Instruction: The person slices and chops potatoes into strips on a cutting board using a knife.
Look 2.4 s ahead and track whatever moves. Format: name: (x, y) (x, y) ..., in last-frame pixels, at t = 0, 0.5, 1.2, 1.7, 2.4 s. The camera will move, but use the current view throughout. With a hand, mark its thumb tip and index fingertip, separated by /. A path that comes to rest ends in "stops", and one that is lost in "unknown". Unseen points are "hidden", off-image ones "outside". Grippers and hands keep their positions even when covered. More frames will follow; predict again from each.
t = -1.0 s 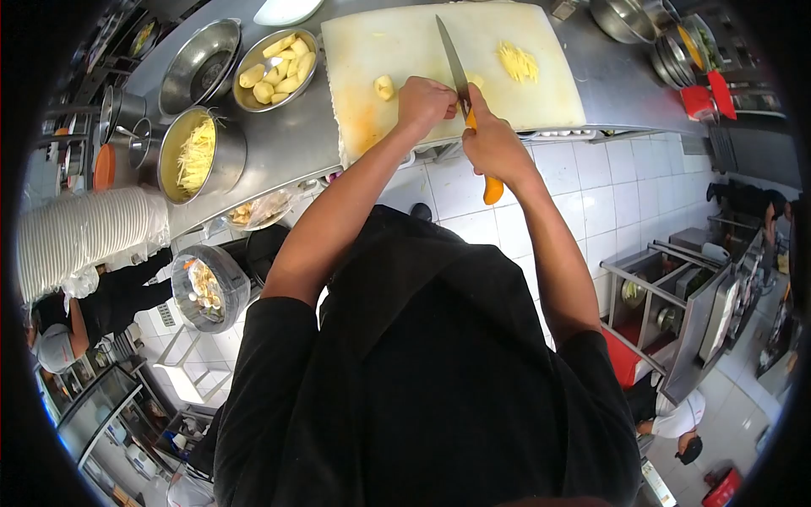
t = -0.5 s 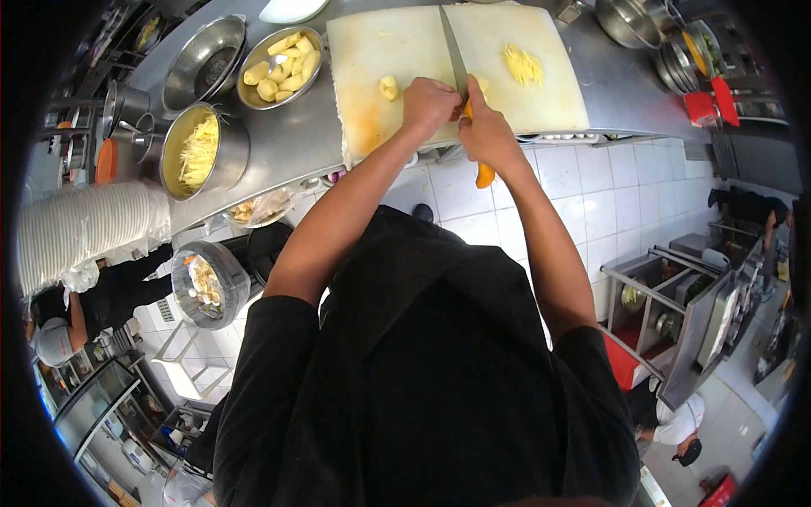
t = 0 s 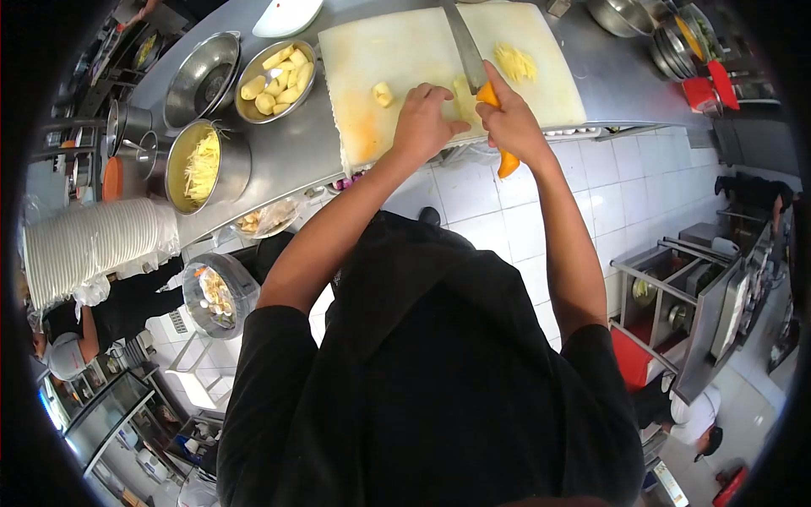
chef's knife with orange handle: (479, 80) (502, 92) (505, 104) (531, 119) (536, 126)
stack of potato slices: (463, 99) (475, 100) (473, 98) (485, 111) (468, 93)
left hand: (463, 125)/(448, 96) (471, 120)/(473, 73) (468, 114)/(465, 73) (479, 123)/(499, 105) (481, 129)/(482, 124)
right hand: (483, 107)/(487, 66) (505, 121)/(503, 80) (510, 137)/(513, 97) (532, 156)/(540, 116) (537, 162)/(546, 123)

